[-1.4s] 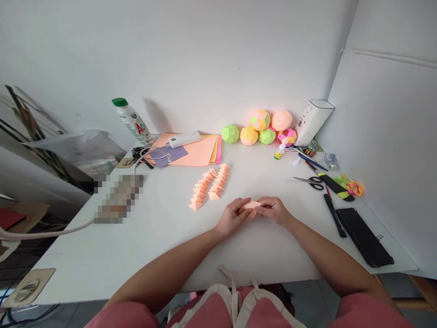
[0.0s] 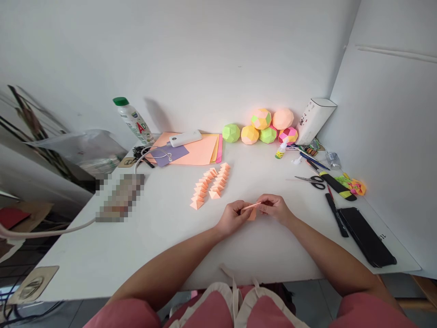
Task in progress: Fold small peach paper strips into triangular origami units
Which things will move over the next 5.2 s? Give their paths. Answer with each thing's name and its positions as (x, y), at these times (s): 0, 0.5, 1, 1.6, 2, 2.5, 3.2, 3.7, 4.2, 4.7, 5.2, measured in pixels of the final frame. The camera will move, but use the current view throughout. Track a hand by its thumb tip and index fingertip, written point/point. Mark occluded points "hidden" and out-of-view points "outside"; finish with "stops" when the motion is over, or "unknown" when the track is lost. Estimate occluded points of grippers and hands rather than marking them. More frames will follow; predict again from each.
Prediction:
left hand: (265, 207)/(269, 209) (266, 206)/(269, 208) (267, 206)/(267, 206) (267, 204)/(264, 208) (266, 204)/(264, 210) (259, 200)/(257, 205) (264, 204)/(260, 208) (265, 207)/(261, 210) (262, 200)/(259, 206) (260, 197)/(259, 202) (265, 205)/(262, 211)

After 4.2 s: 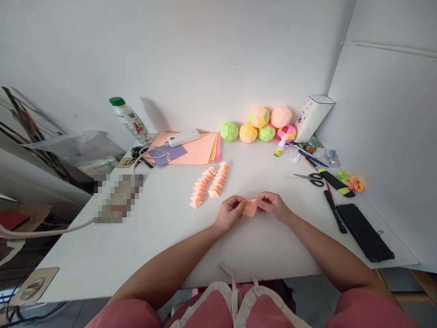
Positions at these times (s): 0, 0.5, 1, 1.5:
left hand: (261, 198)/(258, 204) (258, 195)/(258, 201) (264, 203)/(261, 209) (265, 208)/(265, 197)

